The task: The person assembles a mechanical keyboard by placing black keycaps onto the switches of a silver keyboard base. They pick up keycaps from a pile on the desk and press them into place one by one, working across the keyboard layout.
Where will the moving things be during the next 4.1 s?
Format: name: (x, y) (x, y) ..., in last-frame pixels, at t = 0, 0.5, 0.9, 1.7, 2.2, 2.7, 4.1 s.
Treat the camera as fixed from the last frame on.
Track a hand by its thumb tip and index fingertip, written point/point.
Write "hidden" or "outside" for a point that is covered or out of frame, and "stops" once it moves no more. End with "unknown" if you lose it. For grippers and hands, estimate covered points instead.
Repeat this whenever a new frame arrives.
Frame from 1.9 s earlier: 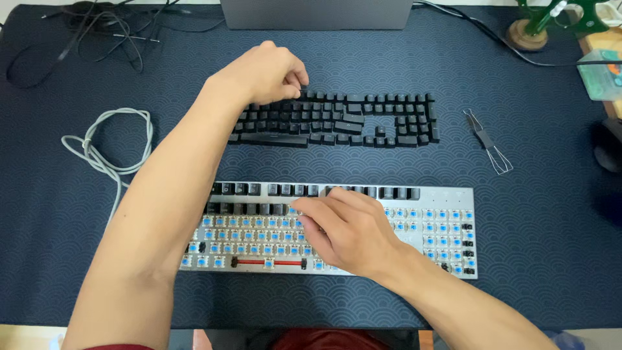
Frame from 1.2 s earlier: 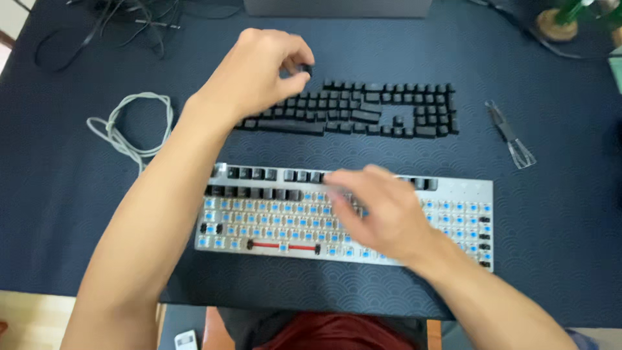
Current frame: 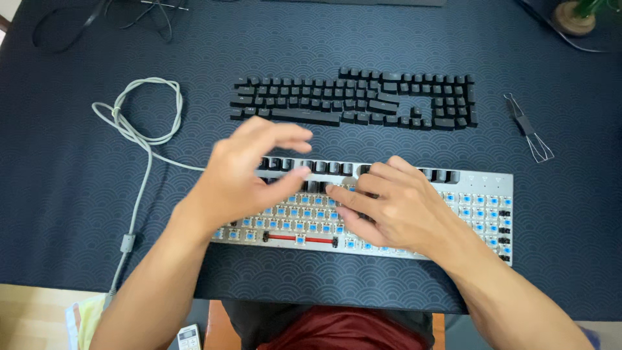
black keycap: (344, 72) (344, 72) (344, 72) (343, 70) (315, 136) (328, 188) (340, 189)
left hand: (305, 167)/(307, 137) (312, 107)/(320, 87) (337, 64)/(345, 57) (334, 67)/(345, 66) (336, 132)/(344, 136) (331, 188)/(335, 180) (354, 62)/(360, 60)
right hand: (336, 205)/(330, 192) (330, 209)/(329, 191) (331, 210)/(328, 193) (341, 209)/(341, 179) (372, 172)/(373, 155) (365, 194)/(344, 197) (348, 209)/(340, 192)

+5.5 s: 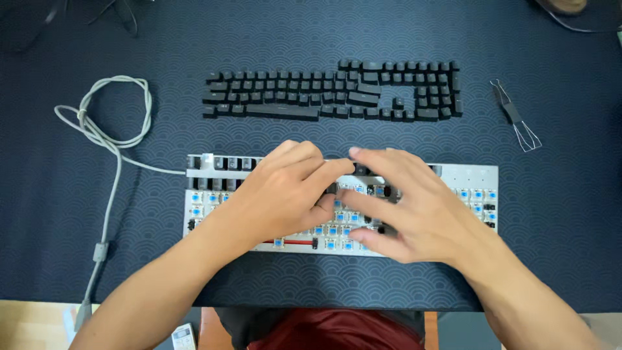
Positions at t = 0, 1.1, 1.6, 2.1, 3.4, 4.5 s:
black keycap: (344, 64) (344, 64) (344, 64) (343, 61) (347, 190) (350, 192)
left hand: (325, 187)/(347, 168) (293, 150)/(305, 128) (347, 50)/(351, 43) (339, 56)/(343, 48) (345, 187)/(351, 179) (353, 58)/(364, 57)
right hand: (351, 232)/(346, 198) (334, 219)/(331, 191) (345, 215)/(330, 194) (373, 196)/(358, 181) (367, 204)/(352, 194) (385, 194)/(363, 180)

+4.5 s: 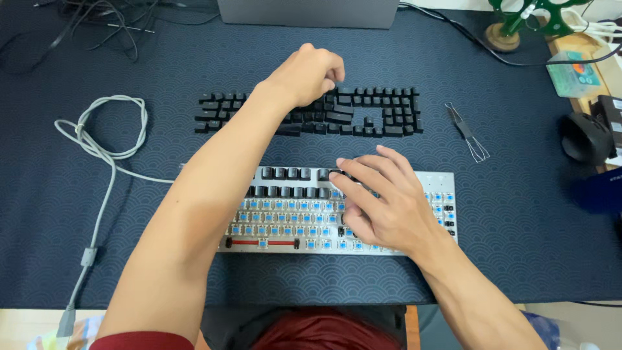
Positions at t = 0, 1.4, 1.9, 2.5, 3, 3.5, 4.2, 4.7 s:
black keycap: (333, 87) (323, 193) (332, 194) (334, 195) (337, 192) (337, 192) hidden hidden
wide black backspace keycap: (346, 90) (346, 90) (346, 90) (346, 90) (344, 91) (352, 85) (352, 194) (351, 194)
left hand: (327, 83)/(337, 82) (326, 195)/(330, 186) (315, 170)/(319, 157) (335, 74)/(339, 75) (333, 87)/(343, 85) (336, 85)/(347, 67) (338, 187)/(339, 197) (343, 199)/(341, 199)
right hand: (353, 193)/(333, 180) (362, 201)/(340, 197) (348, 207)/(334, 198) (344, 208)/(336, 200) (365, 195)/(338, 180) (398, 163)/(397, 148) (360, 199)/(356, 189) (359, 201)/(356, 193)

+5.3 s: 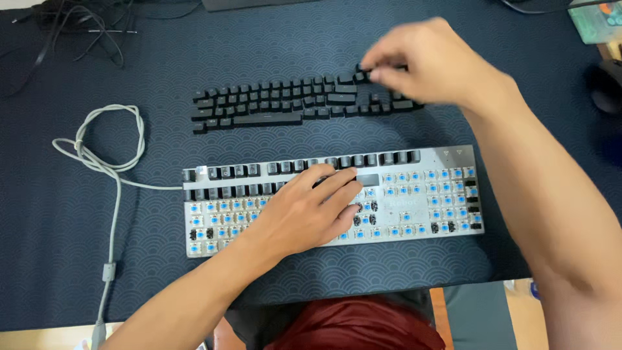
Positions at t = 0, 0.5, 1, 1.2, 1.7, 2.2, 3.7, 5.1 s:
black keycap: (361, 68) (359, 68) (354, 36) (364, 74) (391, 176) stops
black keycap: (373, 66) (373, 66) (373, 66) (373, 66) (373, 66) (373, 66) (362, 59) (408, 169)
left hand: (354, 201)/(357, 187) (353, 209)/(356, 187) (355, 209)/(357, 186) (356, 210)/(359, 188) (375, 215)/(385, 182) (384, 211)/(387, 177) (383, 218)/(384, 179) (389, 208)/(405, 177)
right hand: (377, 76)/(366, 68) (366, 64)/(354, 67) (356, 34)/(345, 30) (395, 90)/(371, 94) (398, 188)/(404, 161) (402, 189)/(395, 163) (366, 54)/(354, 57) (412, 185)/(414, 153)

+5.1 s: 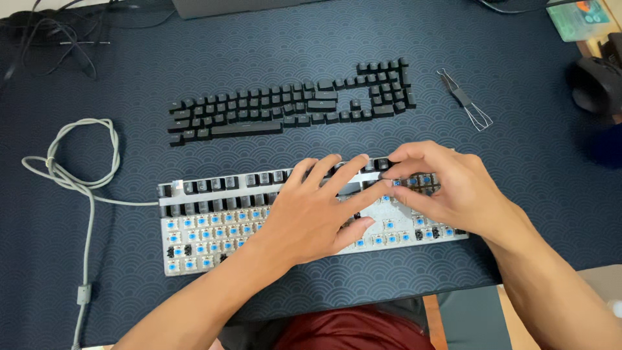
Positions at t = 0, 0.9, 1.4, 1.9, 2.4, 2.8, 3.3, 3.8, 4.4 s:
black keycap: (363, 67) (363, 67) (354, 61) (374, 112) (402, 183) (406, 181) (401, 183) (395, 184) (394, 182)
left hand: (370, 216)/(384, 184) (377, 222)/(377, 189) (377, 221)/(376, 186) (374, 222)/(384, 187) (392, 167)/(380, 149) (403, 175)/(386, 168) (414, 187)/(383, 158) (394, 185)/(377, 169) (394, 181)/(379, 155)
right hand: (393, 191)/(394, 159) (366, 63)/(359, 59) (364, 64)/(351, 57) (383, 45)/(367, 44) (406, 193)/(409, 168) (404, 191)/(416, 162) (408, 188)/(409, 158) (390, 76)/(382, 68) (373, 62)/(364, 62)

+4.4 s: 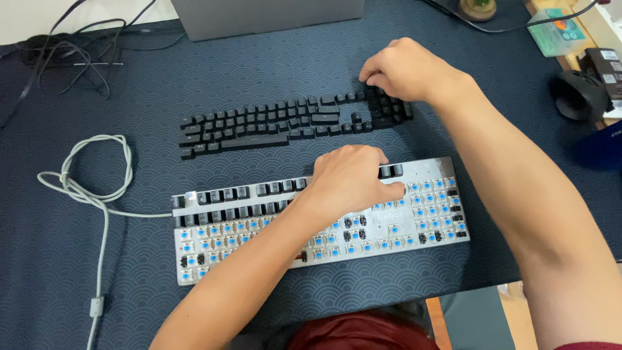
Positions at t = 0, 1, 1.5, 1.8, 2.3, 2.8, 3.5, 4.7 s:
black keycap: (369, 83) (401, 144) (424, 187) (418, 185) (414, 188) (415, 187) (418, 188) hidden
black keycap: (386, 84) (386, 84) (386, 84) (386, 84) (386, 84) (379, 83) hidden (434, 181)
left hand: (400, 189)/(384, 166) (406, 188)/(393, 164) (418, 183)/(398, 169) (423, 184)/(389, 182) (417, 187)/(394, 162) (417, 187)/(387, 177) (419, 187)/(389, 177) (440, 187)/(409, 166)
right hand: (373, 79)/(364, 79) (434, 136)/(430, 140) (425, 199)/(431, 176) (425, 198)/(430, 168) (405, 86)/(394, 80) (382, 81)/(370, 76) (432, 102)/(412, 100) (435, 193)/(423, 168)

